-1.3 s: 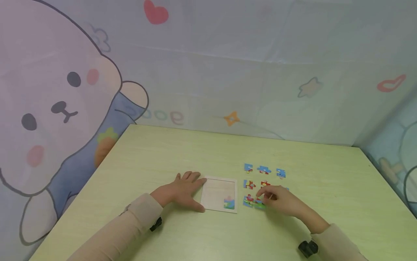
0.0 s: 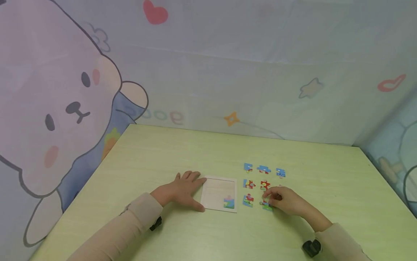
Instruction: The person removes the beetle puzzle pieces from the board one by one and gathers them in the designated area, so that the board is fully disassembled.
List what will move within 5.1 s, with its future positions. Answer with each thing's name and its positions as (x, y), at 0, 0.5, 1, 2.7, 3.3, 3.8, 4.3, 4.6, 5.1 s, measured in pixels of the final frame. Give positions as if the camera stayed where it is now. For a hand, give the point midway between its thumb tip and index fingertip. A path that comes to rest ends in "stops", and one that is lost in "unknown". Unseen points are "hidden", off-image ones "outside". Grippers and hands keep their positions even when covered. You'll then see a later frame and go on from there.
pink, blue and green corner puzzle piece: (229, 202) (229, 202) (229, 202) (229, 202) (229, 202) (229, 202) (231, 202) (237, 200) (256, 199)
right hand: (261, 196) (257, 193) (242, 189) (225, 200) (225, 199) (225, 196) (229, 193) (234, 192) (251, 192)

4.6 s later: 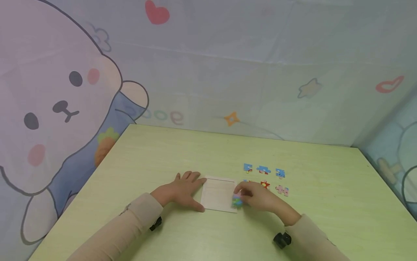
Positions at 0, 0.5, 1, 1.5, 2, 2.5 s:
pink, blue and green corner puzzle piece: (237, 200) (256, 199) (269, 199) (282, 203) (284, 208) (284, 208)
right hand: (234, 192) (251, 192) (264, 193) (275, 196) (277, 200) (277, 200)

